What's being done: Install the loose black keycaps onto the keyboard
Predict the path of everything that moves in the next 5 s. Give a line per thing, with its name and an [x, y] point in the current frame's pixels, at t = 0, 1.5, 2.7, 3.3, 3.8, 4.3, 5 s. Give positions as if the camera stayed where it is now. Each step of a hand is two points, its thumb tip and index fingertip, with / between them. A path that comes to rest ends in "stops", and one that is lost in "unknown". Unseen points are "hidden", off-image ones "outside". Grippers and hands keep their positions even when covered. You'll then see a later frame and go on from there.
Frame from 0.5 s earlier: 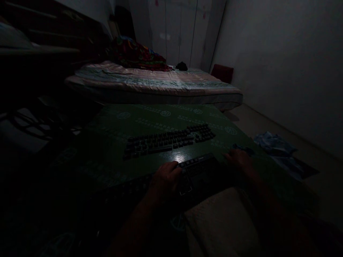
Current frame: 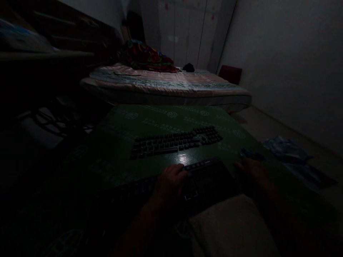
black keycap: hidden hidden hidden [193, 131] [193, 129] [200, 160] [194, 165]
right hand: [236, 163]/[242, 169] [218, 154]/[220, 158] [196, 130]/[194, 128] [194, 132]/[196, 133] [195, 129]/[193, 129] [207, 164]/[203, 164] [197, 172]/[195, 174]

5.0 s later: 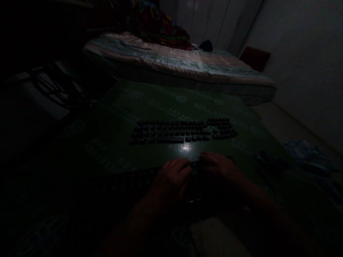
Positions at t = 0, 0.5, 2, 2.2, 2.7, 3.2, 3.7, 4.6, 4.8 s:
right hand: [203, 171]/[200, 172] [202, 175]/[202, 175] [202, 182]/[199, 172] [205, 180]/[203, 171] [205, 181]/[202, 173] [206, 180]/[204, 171] [222, 169]/[219, 161] [218, 129]/[215, 131] [215, 120]/[213, 122]

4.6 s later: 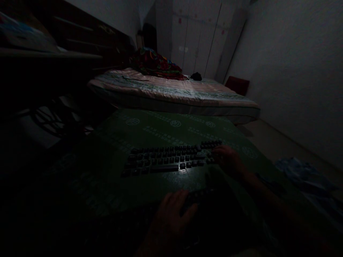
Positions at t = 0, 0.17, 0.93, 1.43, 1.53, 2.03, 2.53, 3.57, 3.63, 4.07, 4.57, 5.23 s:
black keycap: hidden hidden [203, 143] [202, 142] [202, 142] [210, 180] [204, 189] [204, 189] hidden hidden hidden hidden
left hand: [185, 214]/[195, 206] [186, 215]/[195, 205] [185, 213]/[190, 200] [184, 215]/[192, 206] [185, 215]/[193, 207] [188, 216]/[196, 206] [190, 215]/[197, 206] [191, 216]/[197, 207] [191, 216]/[197, 206] [193, 217]/[198, 207] [192, 218]/[198, 207] [198, 229]/[199, 214]
right hand: [214, 155]/[211, 156] [210, 145]/[208, 146] [204, 145]/[205, 146] unknown

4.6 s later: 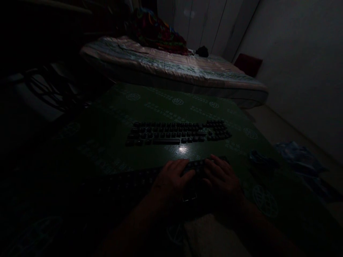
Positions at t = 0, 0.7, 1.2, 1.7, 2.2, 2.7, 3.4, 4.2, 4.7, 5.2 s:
left hand: [188, 181]/[194, 173] [193, 190]/[194, 179] [193, 191]/[195, 180] [190, 187]/[193, 178] [188, 182]/[192, 174] [188, 183]/[193, 175] [184, 180]/[191, 175] stops
right hand: [204, 179]/[203, 172] [210, 193]/[203, 185] unknown

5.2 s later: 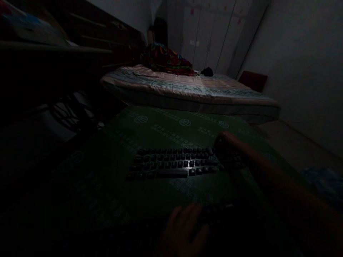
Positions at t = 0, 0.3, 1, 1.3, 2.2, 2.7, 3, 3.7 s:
black keycap: [220, 146] [221, 146] [226, 198] [224, 199] [225, 201] hidden hidden hidden

